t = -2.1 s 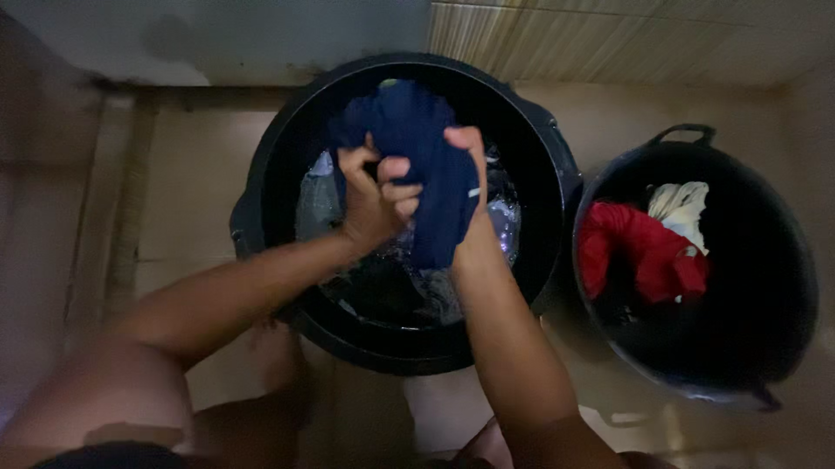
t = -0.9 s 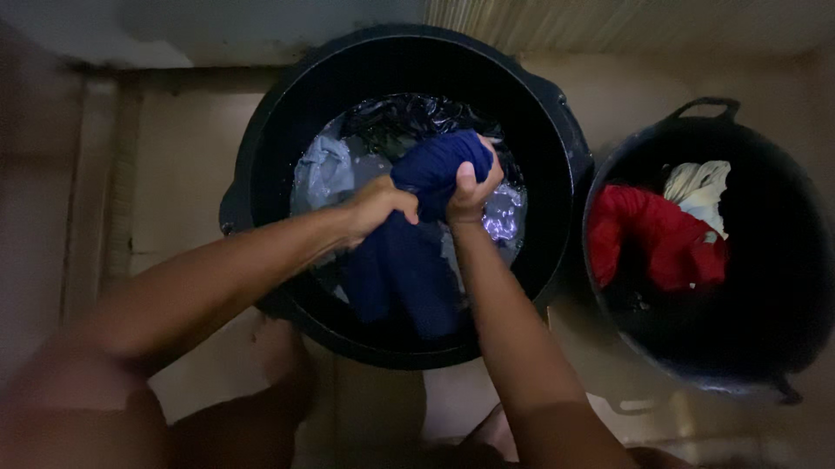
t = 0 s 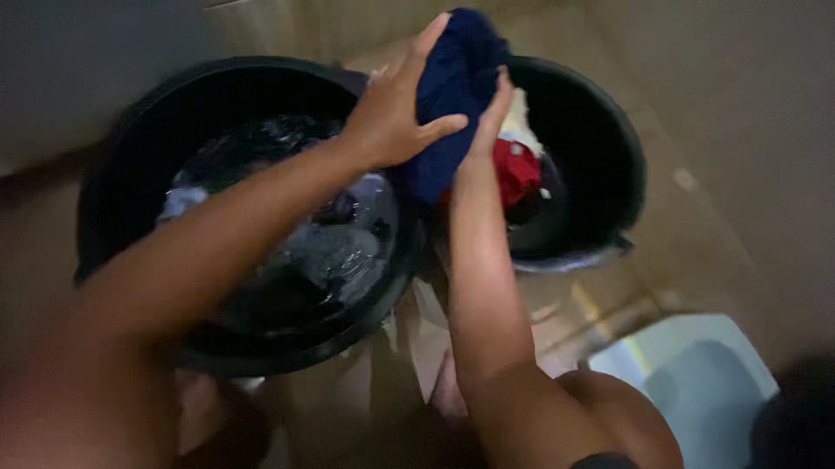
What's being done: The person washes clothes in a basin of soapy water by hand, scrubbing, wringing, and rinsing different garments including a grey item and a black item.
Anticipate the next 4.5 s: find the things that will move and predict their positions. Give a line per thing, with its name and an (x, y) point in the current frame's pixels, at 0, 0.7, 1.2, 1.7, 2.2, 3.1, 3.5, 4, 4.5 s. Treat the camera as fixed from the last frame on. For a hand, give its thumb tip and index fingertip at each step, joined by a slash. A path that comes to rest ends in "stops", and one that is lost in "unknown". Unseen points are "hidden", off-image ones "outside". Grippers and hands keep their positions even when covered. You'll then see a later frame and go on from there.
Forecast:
navy blue garment: (454, 98) (502, 113) (507, 140) stops
grey underwear: (185, 203) (185, 203) (174, 212) (199, 209) (167, 243) (262, 218) (297, 219) (262, 215) (239, 167)
left hand: (458, 125)/(437, 24) (472, 169)/(484, 130) (210, 241)/(200, 220) (236, 237)/(225, 228) (161, 209)/(173, 193) (272, 235)/(271, 210) (292, 229)/(284, 205) (239, 264)/(252, 216) (168, 165)/(165, 160)
right hand: (502, 65)/(466, 45) (494, 129)/(556, 117) (296, 223)/(297, 183) (301, 241)/(314, 220) (327, 223)/(342, 198) (303, 247)/(287, 210) (317, 249)/(321, 236) (296, 191)/(302, 196) (291, 130)/(291, 108)

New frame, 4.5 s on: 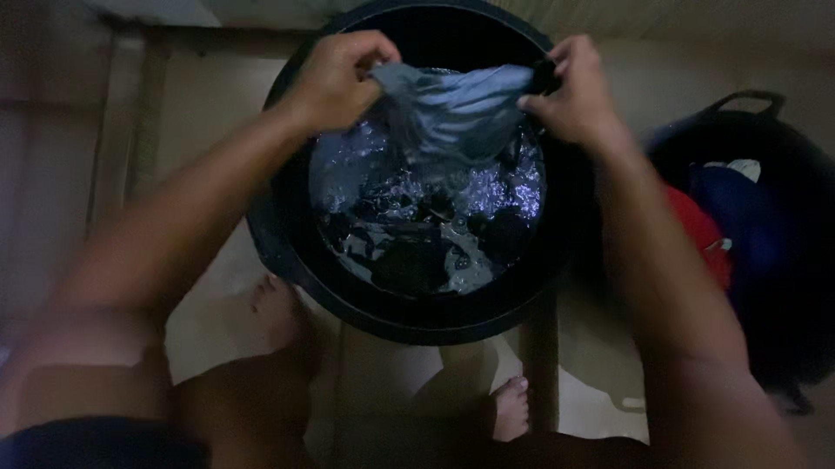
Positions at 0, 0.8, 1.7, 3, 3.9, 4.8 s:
grey underwear: (450, 111) (453, 81) (485, 124) (432, 158) (471, 167) (474, 146)
left hand: (394, 81)/(394, 74) (333, 35)/(344, 27) (345, 114)/(349, 110) (426, 179)/(427, 163) (473, 160)/(469, 167) (468, 137)/(460, 157)
right hand: (523, 95)/(535, 71) (611, 58)/(601, 35) (632, 97)/(636, 118) (453, 183)/(460, 180) (460, 146)/(444, 149) (460, 134)/(446, 138)

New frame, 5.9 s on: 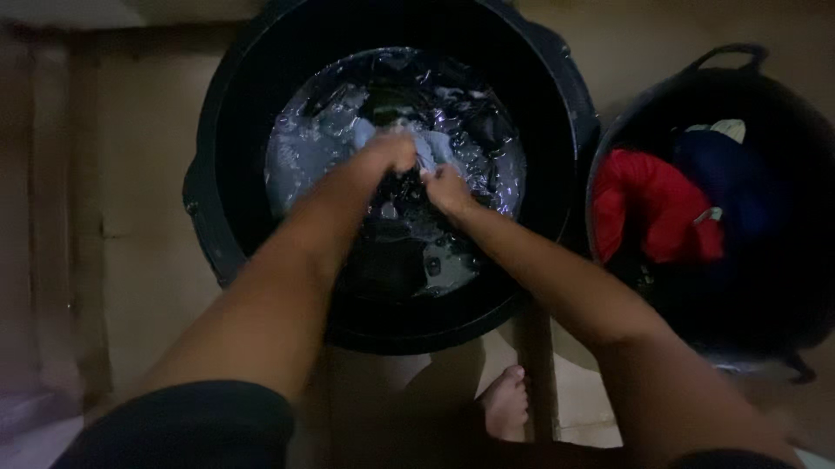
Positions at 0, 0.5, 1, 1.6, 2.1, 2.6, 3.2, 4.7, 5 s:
grey underwear: (420, 147) (427, 145) (440, 143) (442, 175) (423, 160) (422, 111) (446, 137) (431, 128) (400, 117)
left hand: (406, 156)/(404, 157) (408, 112)/(420, 142) (429, 128)/(433, 160) (437, 163)/(427, 178) (399, 174)/(398, 162) (387, 97)/(387, 109) (421, 118)/(430, 131) (358, 132)/(360, 110) (316, 94)/(312, 75)
right hand: (420, 174)/(433, 172) (435, 145)/(412, 150) (446, 141)/(431, 140) (438, 149)/(429, 158) (445, 177)/(445, 144) (459, 115)/(451, 111) (452, 127)/(433, 130) (483, 99)/(481, 109) (465, 99)/(469, 97)

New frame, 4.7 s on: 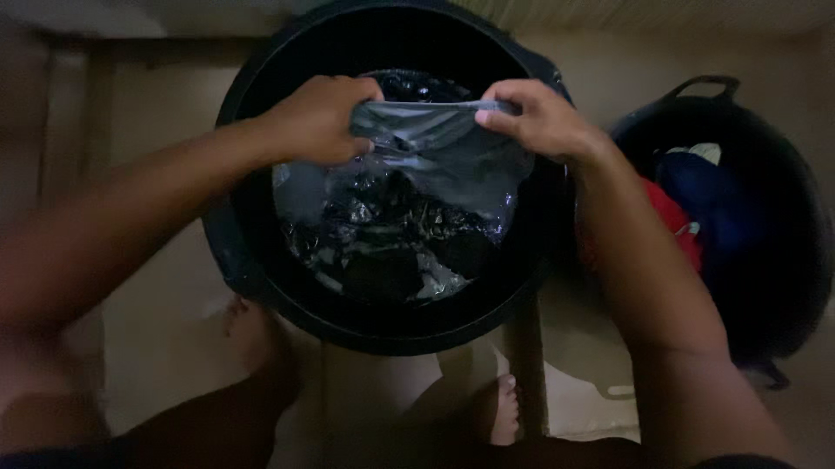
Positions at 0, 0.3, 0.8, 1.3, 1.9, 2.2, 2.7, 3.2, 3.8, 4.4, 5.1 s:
grey underwear: (437, 141) (411, 128) (394, 181) (416, 139) (416, 100) (428, 91) (430, 105) (349, 101) (382, 134) (358, 152) (387, 81)
left hand: (370, 141)/(373, 121) (334, 105)/(332, 88) (390, 144)/(381, 130) (318, 106)/(330, 89) (340, 80)/(355, 71) (379, 112)/(389, 115) (367, 149)/(394, 136) (325, 65)/outside (309, 120)/(300, 123) (353, 95)/(351, 85) (160, 36)/(162, 28)
right hand: (486, 116)/(484, 125) (470, 114)/(473, 113) (398, 184)/(395, 179) (430, 58)/(423, 80) (479, 92)/(447, 34) (470, 99)/(429, 6) (483, 77)/(475, 24) (376, 166)/(372, 176) (460, 135)/(430, 97) (405, 166)/(407, 151) (587, 92)/(625, 58)

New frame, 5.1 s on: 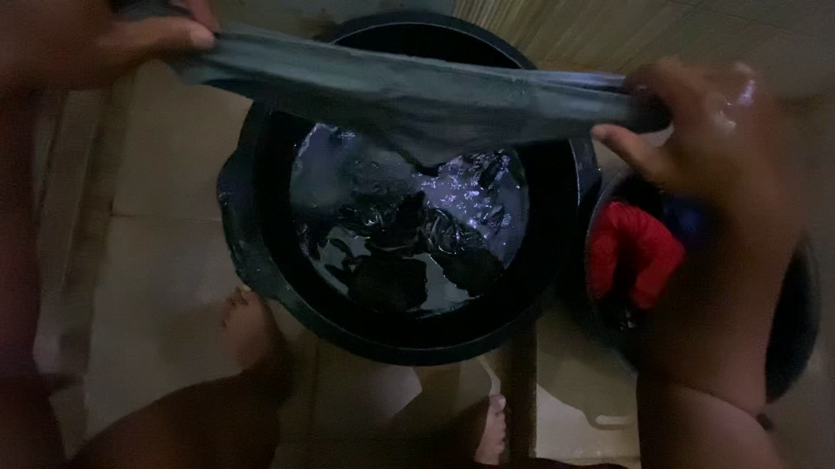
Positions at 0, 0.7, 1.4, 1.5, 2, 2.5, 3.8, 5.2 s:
grey underwear: (417, 104) (403, 210) (411, 172) (417, 158) (454, 175) (440, 202) (457, 196) (457, 193)
left hand: (206, 39)/(208, 32) (397, 226)/(399, 215) (375, 156)/(377, 155) (396, 139)/(399, 123) (462, 190)/(454, 204) (420, 189)/(415, 159) (456, 190)/(451, 208) (459, 206)/(469, 190)
right hand: (604, 135)/(641, 107) (409, 227)/(429, 207) (441, 177)/(457, 185) (461, 165)/(453, 172) (454, 167)/(438, 169) (458, 177)/(482, 174) (453, 168)/(437, 175) (466, 164)/(437, 175)

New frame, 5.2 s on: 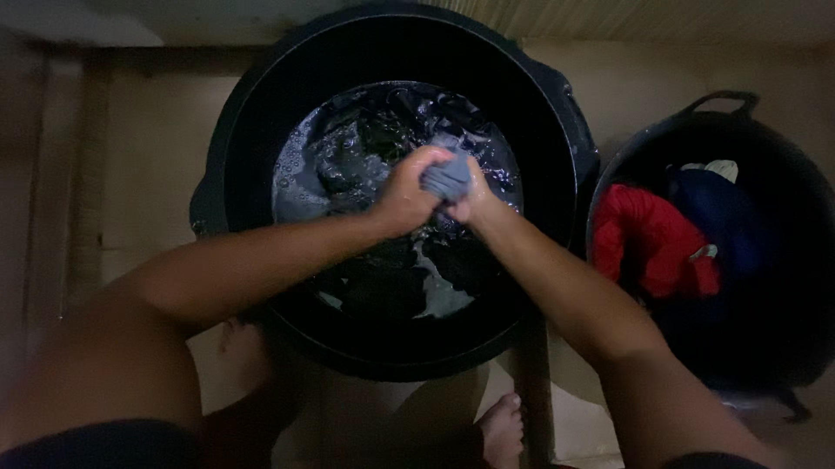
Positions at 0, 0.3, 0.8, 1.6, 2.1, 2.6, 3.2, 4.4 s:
grey underwear: (446, 176) (414, 168) (428, 147) (403, 174) (518, 131) (702, 183) (690, 188) (690, 188)
black garment: hidden hidden hidden hidden hidden (385, 227) (380, 202) (377, 207)
left hand: (450, 190)/(458, 171) (403, 155)/(417, 137) (398, 146)/(432, 104) (402, 116)/(409, 141) (492, 100)/(504, 93) (418, 162)/(425, 122) (362, 259)/(369, 259) (353, 175)/(351, 165)
right hand: (456, 143)/(426, 158) (438, 134)/(393, 152) (442, 145)/(412, 154) (382, 191)/(405, 158) (514, 145)/(524, 100) (651, 190)/(664, 172) (429, 200)/(388, 154) (376, 205)/(379, 171)

